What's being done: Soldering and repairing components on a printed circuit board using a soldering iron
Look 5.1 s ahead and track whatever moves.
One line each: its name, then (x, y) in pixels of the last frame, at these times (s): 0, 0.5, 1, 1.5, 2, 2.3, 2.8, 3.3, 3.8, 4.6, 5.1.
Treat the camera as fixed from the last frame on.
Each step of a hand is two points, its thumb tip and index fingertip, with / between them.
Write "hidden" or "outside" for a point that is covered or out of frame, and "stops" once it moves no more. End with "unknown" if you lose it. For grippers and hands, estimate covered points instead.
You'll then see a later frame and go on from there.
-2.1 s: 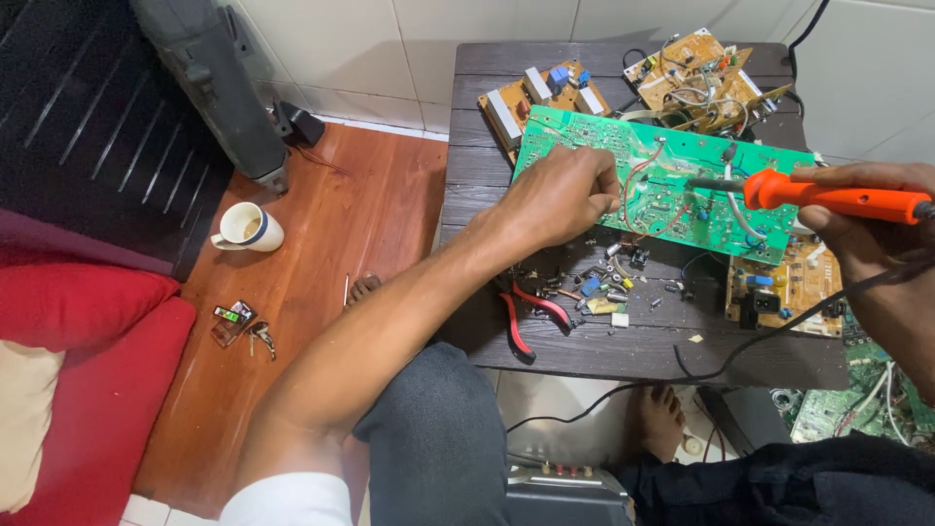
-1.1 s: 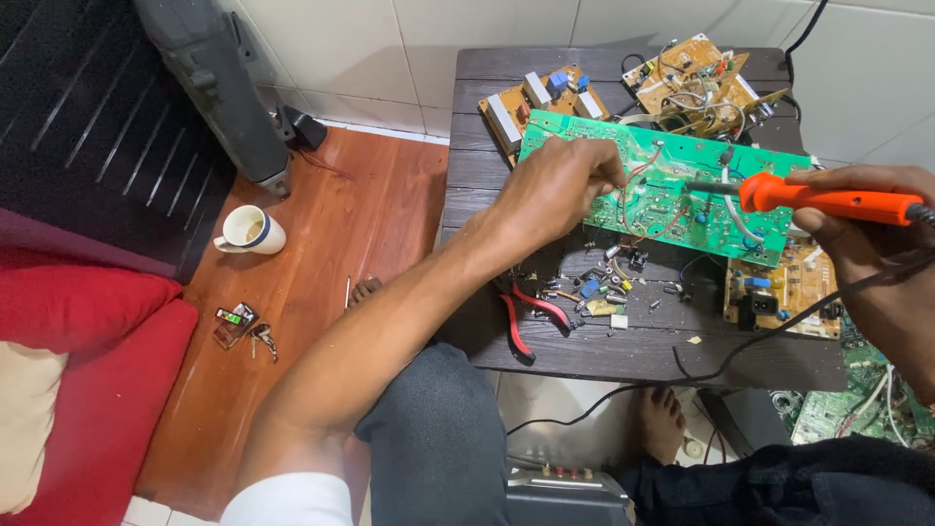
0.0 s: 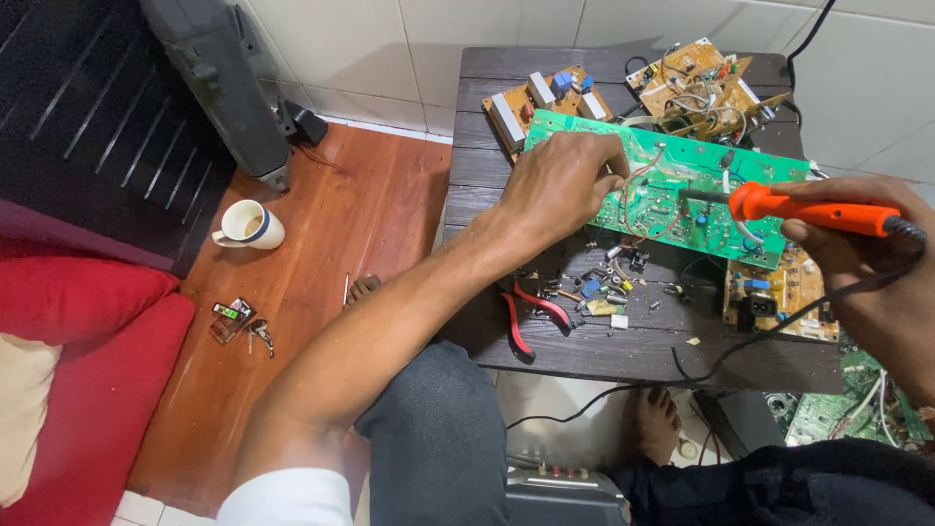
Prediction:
orange soldering iron: (782, 207) (784, 207) (783, 207) (819, 183) (816, 186) (813, 188) (806, 190) (802, 193) (803, 192) (797, 196) (794, 197)
left hand: (619, 180)/(618, 178) (622, 184)/(610, 179) (619, 181)/(611, 189) (614, 186)/(605, 195) (622, 188)/(609, 198) (623, 186)/(612, 197) (623, 187)/(611, 199) stops
right hand: (786, 220)/(795, 197) (793, 219)/(804, 194) (794, 219)/(803, 194) (863, 194)/(865, 166) (861, 199)/(865, 168) (861, 198)/(860, 169) (847, 200)/(847, 173) (839, 203)/(841, 172) (840, 201)/(841, 172) (830, 205)/(835, 173) (826, 198)/(828, 175)

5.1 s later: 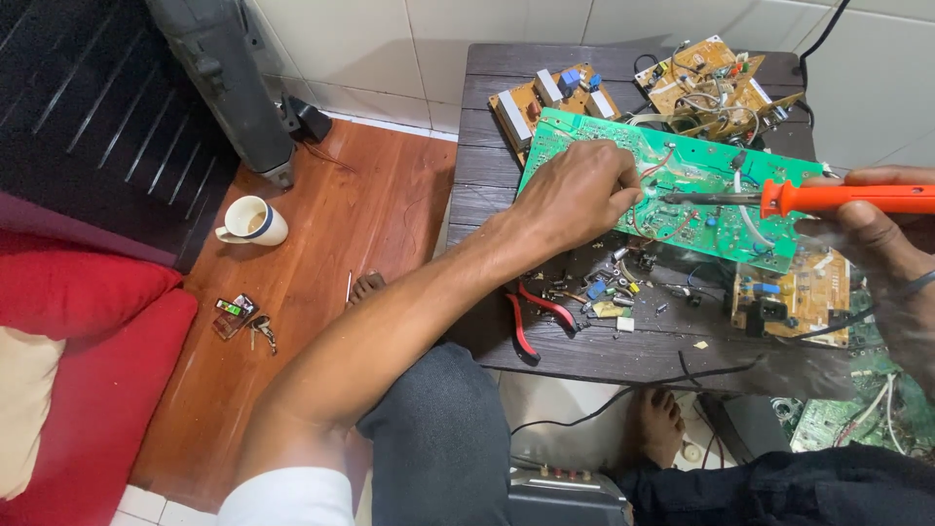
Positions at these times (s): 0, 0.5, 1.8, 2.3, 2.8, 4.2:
orange soldering iron: (809, 199) (807, 199) (820, 201) (820, 203) (818, 202) (795, 212)
left hand: (636, 190)/(624, 205) (643, 192)/(628, 207) (638, 197)/(625, 201) (613, 212)/(623, 188) (610, 204)/(618, 200) (614, 200)/(619, 192)
right hand: (844, 201)/(845, 176) (838, 211)/(843, 179) (825, 203)/(837, 186) (826, 207)/(843, 181) (822, 207)/(837, 183) (794, 222)/(799, 200)

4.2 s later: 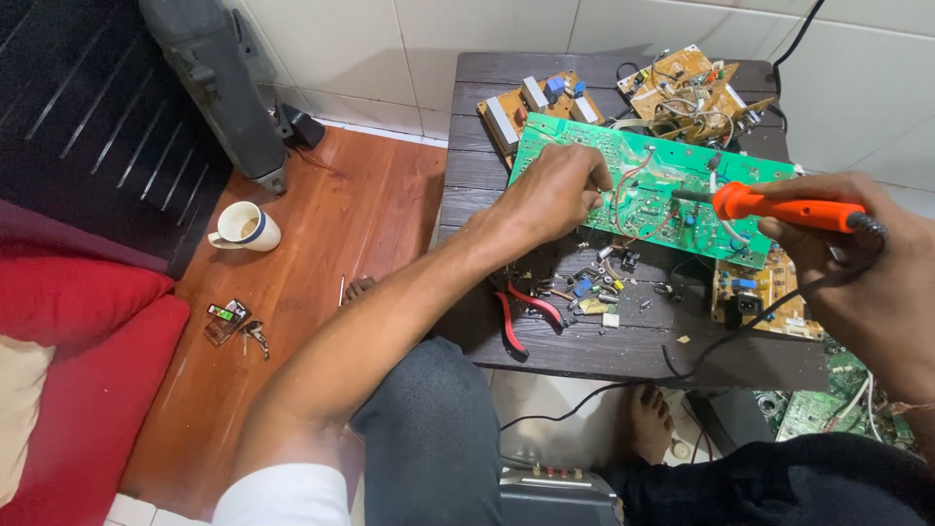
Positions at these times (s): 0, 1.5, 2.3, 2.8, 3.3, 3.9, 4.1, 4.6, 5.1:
orange soldering iron: (768, 207) (829, 150) (815, 163) (795, 171) (803, 167) (813, 171) (808, 172) stops
left hand: (600, 200)/(604, 193) (603, 153)/(595, 151) (622, 169)/(604, 179) (615, 178)/(603, 189) (611, 182)/(608, 160) (604, 200)/(616, 209) (654, 206)/(642, 214) (641, 169)/(634, 177) (648, 178)/(633, 191)
right hand: (768, 217)/(772, 196) (836, 157)/(868, 132) (848, 160)/(856, 145) (793, 166)/(815, 159) (808, 167)/(824, 152) (804, 178)/(825, 157) (802, 177)/(819, 160) (799, 168)/(813, 154) (808, 162)/(826, 156)

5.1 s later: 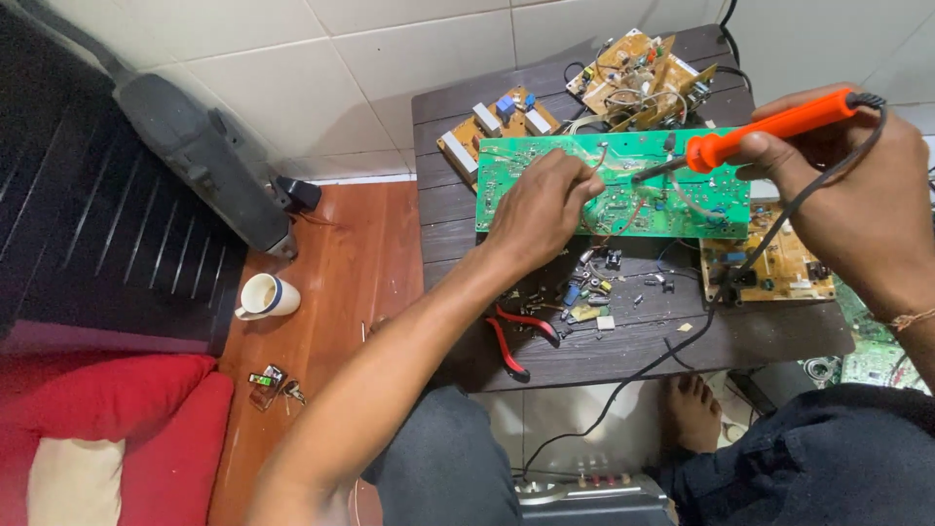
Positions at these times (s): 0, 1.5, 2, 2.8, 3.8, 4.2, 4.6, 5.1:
thin solder wire: (605, 183) (619, 187) (622, 189) stops
left hand: (598, 183)/(589, 197) (614, 189)/(605, 201) (619, 194)/(609, 204) stops
right hand: (738, 137)/(756, 127) (745, 126)/(762, 120) (745, 123)/(771, 112) (745, 122)/(766, 115) (744, 122)/(779, 111) (740, 122)/(766, 116) (741, 124)/(768, 117) (736, 126)/(749, 123)

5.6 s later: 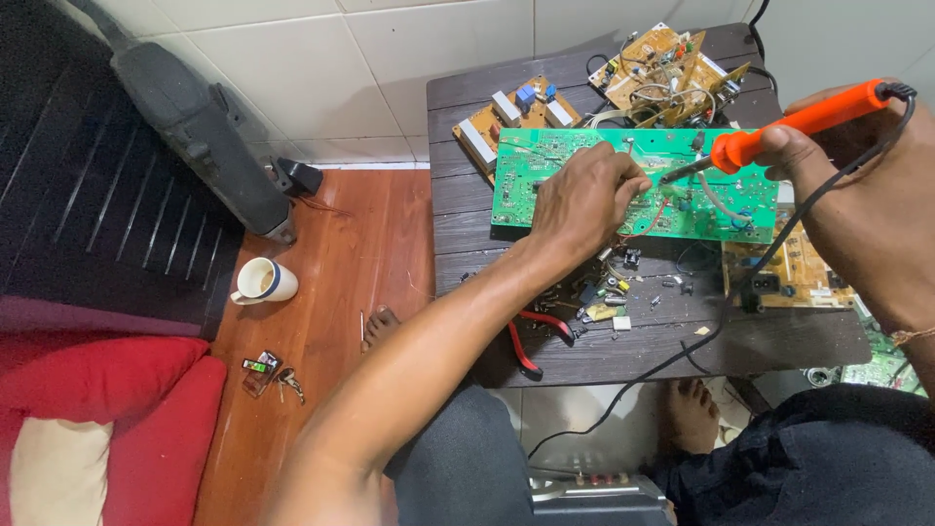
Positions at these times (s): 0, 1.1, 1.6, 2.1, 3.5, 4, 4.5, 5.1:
left hand: (649, 182)/(633, 186) (653, 189)/(638, 181) (632, 189)/(641, 168) (615, 173)/(618, 198) (649, 184)/(632, 177) (617, 166)/(629, 179) stops

